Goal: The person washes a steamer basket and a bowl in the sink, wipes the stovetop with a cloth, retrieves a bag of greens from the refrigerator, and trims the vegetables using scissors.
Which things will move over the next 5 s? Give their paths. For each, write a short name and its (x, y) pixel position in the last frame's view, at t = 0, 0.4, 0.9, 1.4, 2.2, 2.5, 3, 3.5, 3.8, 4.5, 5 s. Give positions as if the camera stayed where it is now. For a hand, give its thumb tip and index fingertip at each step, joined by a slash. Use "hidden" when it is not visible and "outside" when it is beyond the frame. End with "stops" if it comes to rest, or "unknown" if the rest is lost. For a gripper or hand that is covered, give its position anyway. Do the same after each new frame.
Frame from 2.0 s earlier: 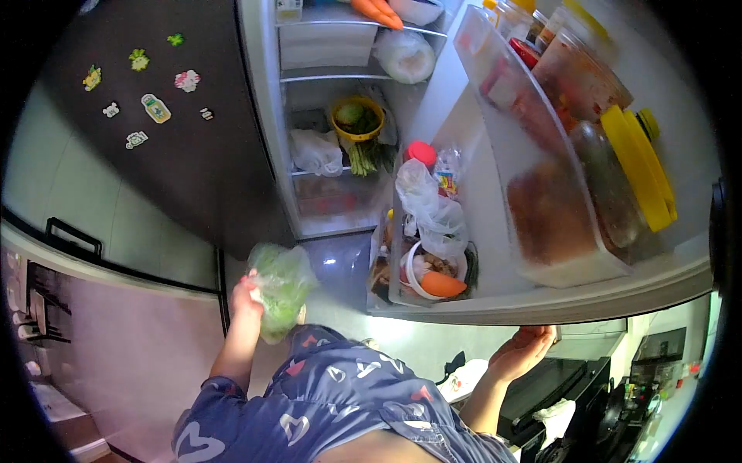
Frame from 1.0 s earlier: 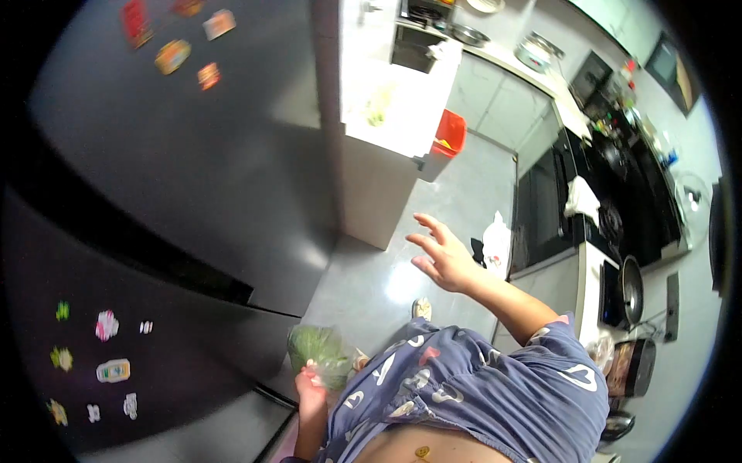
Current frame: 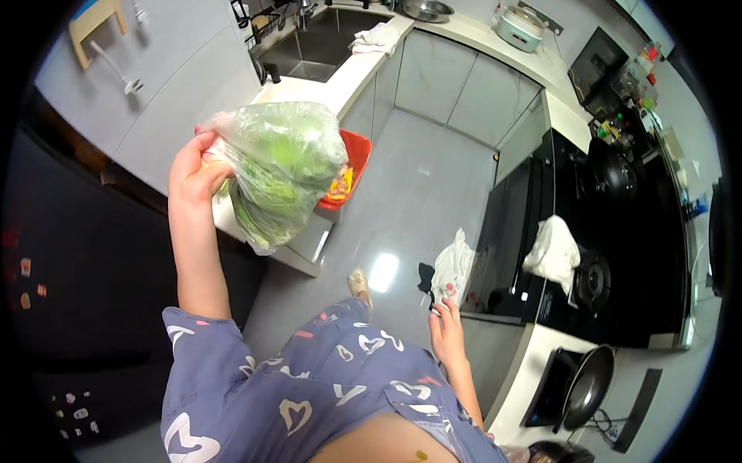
clear plastic bag of leafy greens: (278, 171) (294, 98) (292, 98) (289, 98) (284, 111) (284, 105) (301, 60) (307, 50) (300, 73) (296, 65) (293, 69)
stainless steel bowl: (425, 9) (425, 9) (425, 9) (425, 9) (412, 14) (347, 26) (309, 70) (314, 66) stops
small bunch of leafy greens: hidden hidden hidden hidden hidden hidden hidden hidden hidden (283, 69) (312, 21)
left hand: (209, 135)/(220, 124) (258, 79)/(254, 78) (282, 88)/(247, 88) (286, 80)/(262, 85) (292, 85)/(268, 88) (292, 83)/(268, 85) (343, 44)/(313, 47) (344, 38)/(343, 36) (333, 55)/(335, 66) (325, 45)/(293, 17) (315, 23)/(301, 23)
right hand: (430, 319)/(435, 308) (461, 212)/(466, 206) (455, 102)/(455, 98) (419, 40)/(420, 41) (435, 20)/(434, 22) (374, 11)/(375, 14) (328, 58)/(327, 61) (327, 29)/(319, 28) (335, 54)/(320, 59) (294, 57)/(292, 60) (318, 11)/(307, 10)

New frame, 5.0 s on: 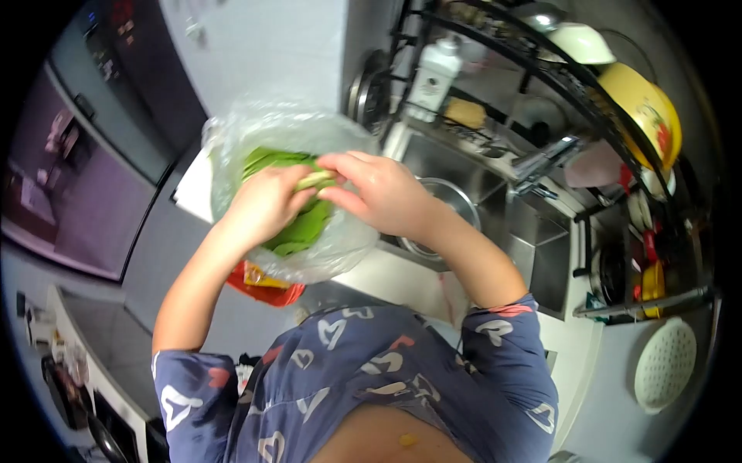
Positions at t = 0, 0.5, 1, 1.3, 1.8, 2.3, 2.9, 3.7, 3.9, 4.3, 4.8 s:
pink-handled scissors: hidden hidden hidden hidden (468, 54) (505, 109) (438, 320) (284, 313) (262, 316) (251, 304) (301, 291)
small bunch of leafy greens: (299, 188) (238, 197) (346, 251) (325, 293) (245, 374) (249, 346) (276, 332) (261, 329) (259, 326) stops
left hand: (312, 196)/(312, 170) (262, 162)/(302, 128) (464, 205)/(457, 192) (440, 239)/(431, 223) (244, 367)/(237, 344) (217, 338)/(239, 308) (255, 332)/(270, 302) (221, 309)/(233, 309) (215, 303)/(229, 306) (232, 294)/(244, 302) (264, 290)/(273, 297)
right hand: (337, 189)/(334, 166) (518, 191)/(517, 190) (575, 217)/(575, 211) (487, 87)/(482, 80) (468, 49)/(459, 46) (501, 107)/(496, 108) (432, 335)/(411, 332) (302, 346)/(289, 312) (284, 347)/(268, 311) (259, 318)/(258, 306) (302, 304)/(303, 296)

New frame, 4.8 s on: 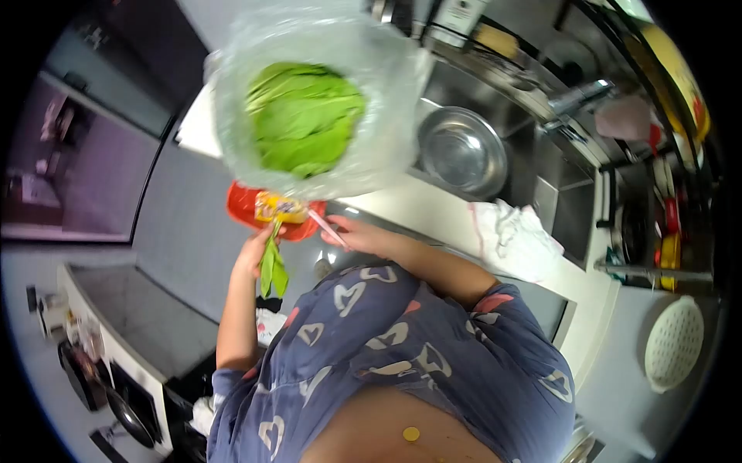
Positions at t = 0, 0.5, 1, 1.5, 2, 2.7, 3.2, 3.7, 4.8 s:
pink-handled scissors: (319, 222) (546, 187) (536, 178) (526, 198) (481, 177) (279, 258) (276, 238) (291, 235) (513, 221)
small bunch of leafy greens: (272, 260) (467, 168) stops
bunch of broad leafy greens: hidden hidden (282, 117) (270, 115) (192, 116) (252, 284) (272, 267) (267, 256) (379, 212)
left hand: (276, 224)/(286, 232) (471, 117)/(460, 129) (363, 115)/(350, 97) (311, 115)/(304, 87) (83, 108)/(113, 62) (186, 268)/(206, 246) (252, 236)/(260, 234) (270, 231)/(270, 222) (425, 156)/(450, 165)
right hand: (320, 236)/(320, 227) (558, 209)/(535, 183) (545, 203)/(522, 176) (535, 221)/(512, 199) (494, 208)/(465, 177) (310, 300)/(283, 249) (285, 257)/(280, 249) (292, 249)/(292, 240) (527, 235)/(496, 223)

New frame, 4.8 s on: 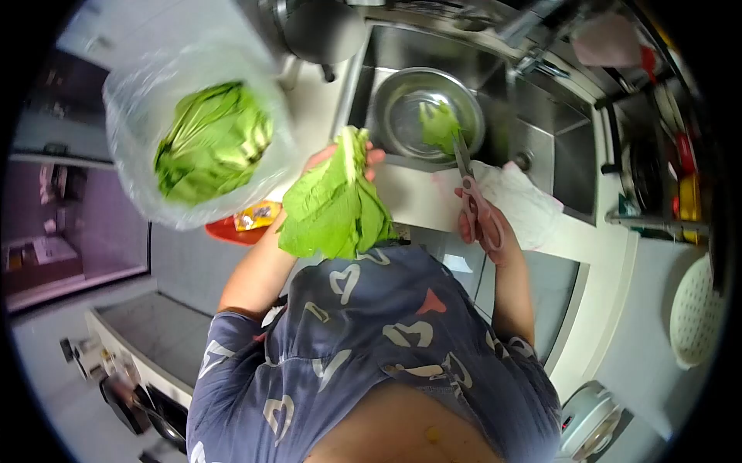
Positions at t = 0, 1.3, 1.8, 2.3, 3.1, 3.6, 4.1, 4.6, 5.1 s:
pink-handled scissors: (472, 191) (462, 173) (471, 195) (461, 193) (406, 164) (161, 266) (198, 257) (215, 266) (238, 250)
bunch of broad leafy greens: (339, 203) (417, 126) stops
bunch of leafy greens: hidden (210, 125) (219, 122) (216, 110) (184, 206) (238, 261) (241, 249) (245, 243) (254, 248)
left hand: (337, 144)/(369, 145) (184, 161)/(175, 154) (187, 156)/(175, 135) (192, 138)/(184, 113) (100, 261)/(89, 244) (150, 293)/(151, 263) (174, 277)/(176, 266) (191, 257)/(188, 250) (217, 258)/(221, 247)
right hand: (487, 208)/(457, 195) (484, 197)/(448, 177) (490, 222)/(458, 197) (480, 217)/(449, 197) (394, 225)/(382, 156) (175, 306)/(157, 264) (206, 278)/(194, 245) (220, 285)/(217, 266) (237, 266)/(240, 254)

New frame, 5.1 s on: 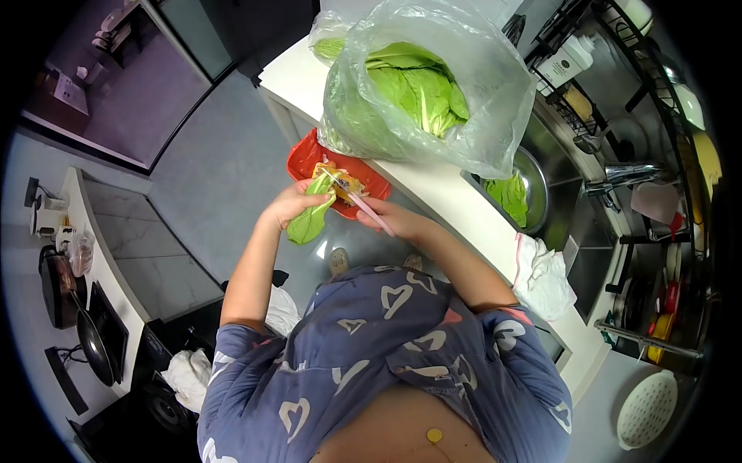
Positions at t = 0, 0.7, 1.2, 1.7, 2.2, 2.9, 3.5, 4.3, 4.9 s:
pink-handled scissors: (361, 204) (405, 212) (575, 262) (582, 257) (583, 256) (571, 263) (548, 233) (398, 232) (376, 196)
bunch of leafy greens: (311, 211) (312, 219) (523, 198) (517, 190) stops
bunch of leafy greens: hidden hidden hidden hidden (395, 67) (444, 61) (310, 19) (336, 270) (314, 215)
left hand: (331, 198)/(334, 189) (343, 211)/(347, 209) (556, 172)/(539, 175) (512, 85)/(506, 87) (388, 70)/(378, 56) (413, 57)/(415, 42) outside (340, 243)/(344, 230) (334, 194)/(347, 184)
right hand: (357, 217)/(352, 208) (408, 230)/(402, 216) (581, 266)/(561, 252) (588, 269)/(571, 248) (588, 271)/(570, 248) (577, 275)/(558, 256) (549, 246)/(534, 227) (411, 261)/(397, 228) (381, 216)/(367, 201)

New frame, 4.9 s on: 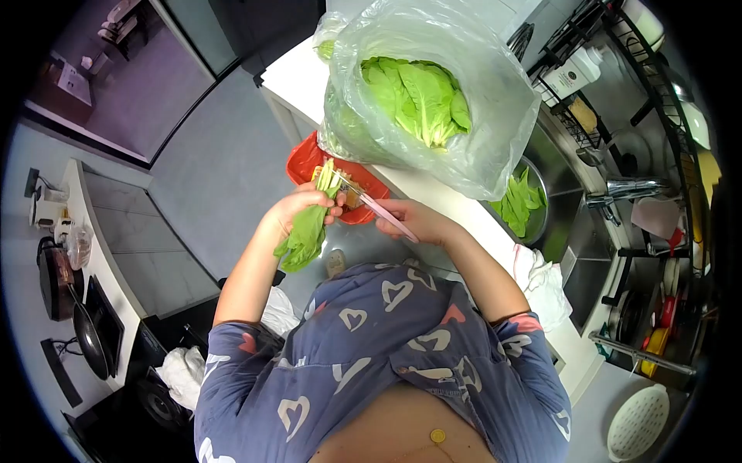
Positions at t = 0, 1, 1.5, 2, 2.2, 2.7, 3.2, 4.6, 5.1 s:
pink-handled scissors: (372, 205) (371, 209) (396, 217) (565, 278) (567, 281) (576, 264) (565, 280) (516, 226) (348, 239)
bunch of leafy greens: (310, 222) (312, 222) (303, 229) (506, 209) (514, 198) stops
bunch of leafy greens: hidden hidden hidden hidden hidden (426, 126) (415, 115) (227, 191) (285, 251)
left hand: (330, 202)/(344, 192) (338, 209)/(336, 202) (345, 221)/(347, 207) (548, 183)/(530, 179) (550, 232)/(550, 196) (428, 133)/(445, 140) (406, 124)/(449, 122) (174, 150)/(193, 95) (300, 238)/(304, 219)
right hand: (376, 226)/(364, 209) (367, 222)/(364, 216) (396, 234)/(391, 223) (563, 285)/(554, 267) (571, 290)/(555, 274) (579, 279)/(563, 256) (570, 294)/(552, 274) (510, 256)/(498, 221) (350, 267)/(342, 231)

